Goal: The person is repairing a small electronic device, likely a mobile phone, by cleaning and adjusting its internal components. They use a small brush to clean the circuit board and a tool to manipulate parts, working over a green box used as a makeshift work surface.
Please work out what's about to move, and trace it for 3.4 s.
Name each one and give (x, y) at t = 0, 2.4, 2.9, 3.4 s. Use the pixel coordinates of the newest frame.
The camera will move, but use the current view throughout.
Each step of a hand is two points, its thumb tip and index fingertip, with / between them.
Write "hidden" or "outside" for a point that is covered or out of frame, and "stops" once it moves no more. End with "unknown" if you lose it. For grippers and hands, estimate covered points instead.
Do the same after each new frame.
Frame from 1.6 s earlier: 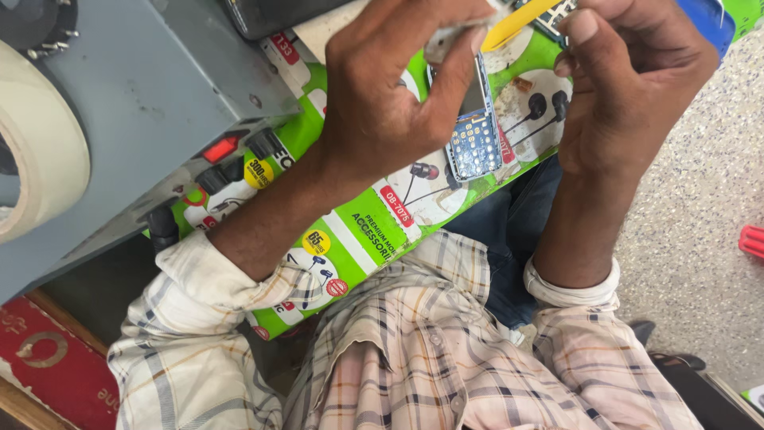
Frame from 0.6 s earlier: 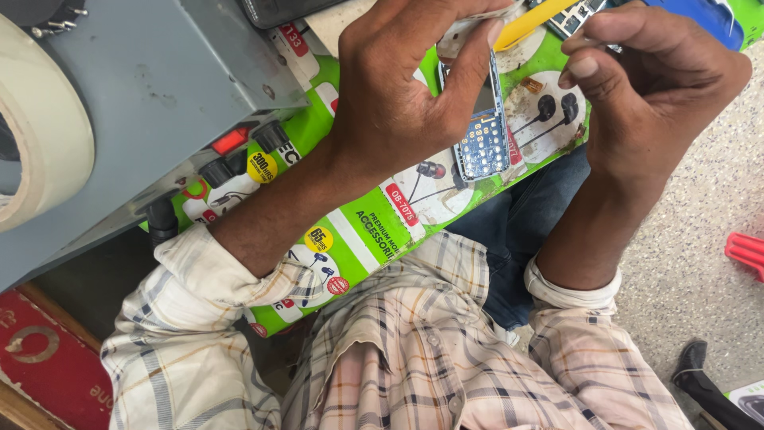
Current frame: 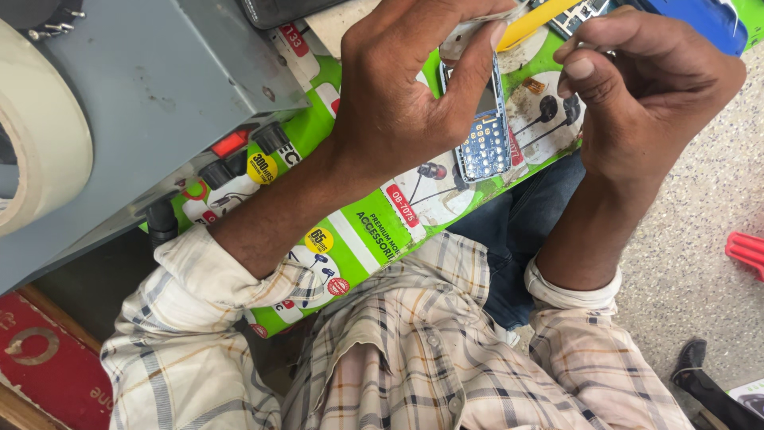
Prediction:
right hand: (576, 55)/(589, 39) (559, 99)/(567, 91) (493, 137)/(504, 122) (488, 139)/(497, 120)

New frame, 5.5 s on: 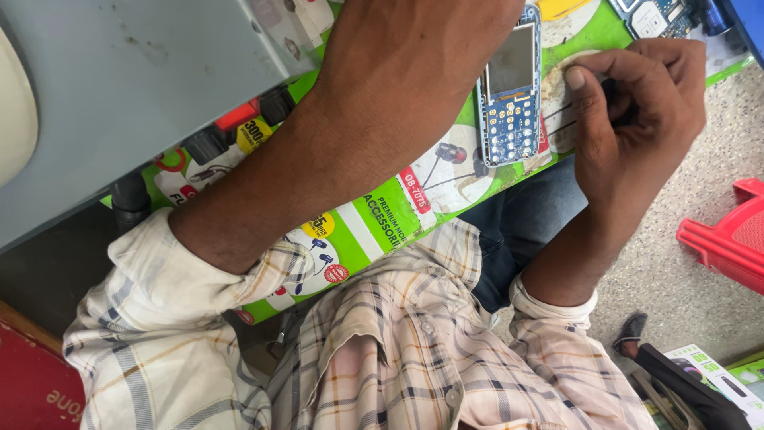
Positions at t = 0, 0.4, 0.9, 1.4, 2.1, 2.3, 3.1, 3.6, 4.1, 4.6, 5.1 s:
small orange flex-cable component: hidden hidden (551, 119) (555, 106) (535, 120) (526, 119) (520, 116) stops
right hand: (580, 81)/(596, 69) (570, 90)/(592, 90) (555, 110)/(575, 112) (559, 111)/(577, 107) (536, 126)/(559, 115) (527, 127)/(549, 117) (526, 122)/(539, 120) stops

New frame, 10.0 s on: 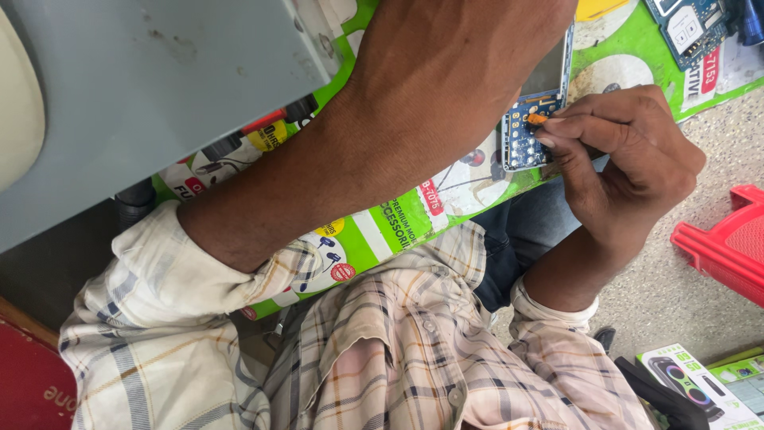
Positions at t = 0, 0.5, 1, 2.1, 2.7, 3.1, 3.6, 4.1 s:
left hand: (521, 31)/(520, 20) (521, 31)/(521, 19) (518, 36)/(527, 23) (511, 102)/(525, 89) (510, 112)/(506, 111) (499, 107)/(493, 98) (511, 109)/(493, 100) (513, 116)/(493, 101)
right hand: (539, 129)/(558, 120) (539, 128)/(560, 120) (541, 126)/(560, 121) (548, 124)/(570, 115) (546, 125)/(572, 118) (551, 125)/(574, 120) (553, 125)/(569, 123) (550, 125)/(567, 122)

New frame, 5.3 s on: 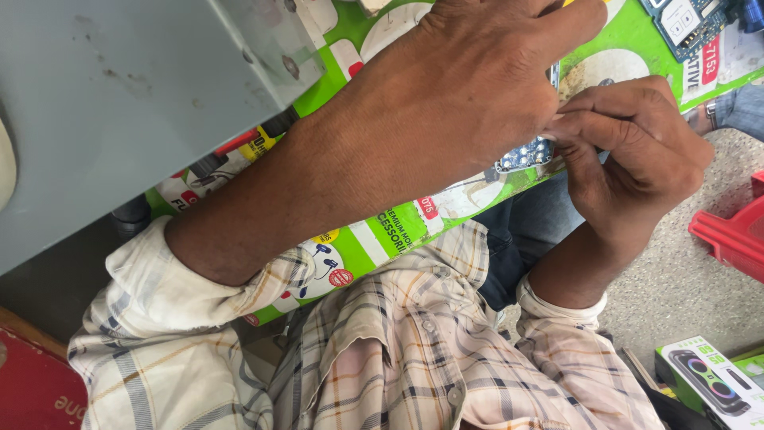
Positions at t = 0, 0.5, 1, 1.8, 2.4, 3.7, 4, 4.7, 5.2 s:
small orange flex-cable component: hidden hidden hidden (543, 117) (541, 120) (554, 100) (541, 113) hidden hidden
left hand: (514, 120)/(487, 102) (512, 122)/(488, 106) (515, 123)/(493, 107) (516, 87)/(519, 62) (514, 76)/(521, 54) (511, 73)/(514, 58) (513, 82)/(514, 66) (507, 75)/(511, 52) (512, 75)/(514, 53)
right hand: (553, 124)/(560, 114) (552, 124)/(563, 114) (556, 126)/(562, 115) (553, 129)/(566, 115) (553, 126)/(561, 122) (574, 108)/(574, 99) (571, 118)/(566, 106) (568, 122)/(562, 110) (569, 123)/(562, 113)

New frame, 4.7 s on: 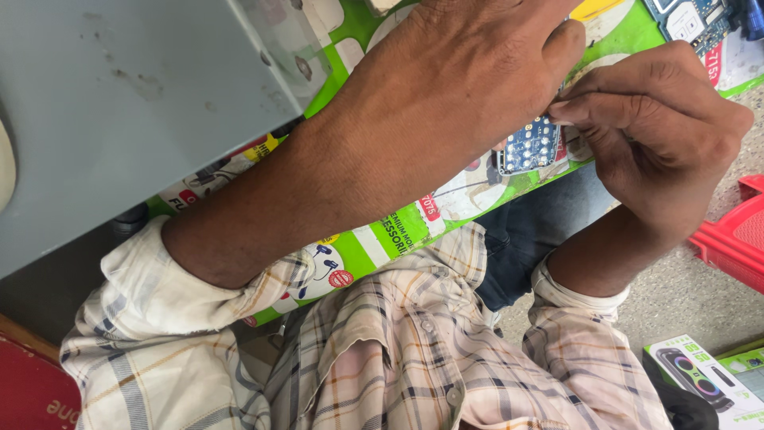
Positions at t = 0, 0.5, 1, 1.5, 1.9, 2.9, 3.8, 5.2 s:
small orange flex-cable component: hidden hidden hidden hidden hidden (539, 115) (575, 94) (533, 81)
left hand: (515, 69)/(520, 45) (520, 69)/(523, 45) (511, 68)/(515, 52) (516, 75)/(518, 50) (523, 76)/(521, 46) (487, 159)/(590, 58) (491, 128)/(630, 24) (482, 117)/outside
right hand: (574, 118)/(569, 106) (575, 120)/(569, 109) (579, 121)/(573, 107) (578, 120)/(570, 107) (580, 119)/(562, 101) (567, 111)/(565, 103) (596, 100)/(601, 94) (542, 93)/(550, 71)

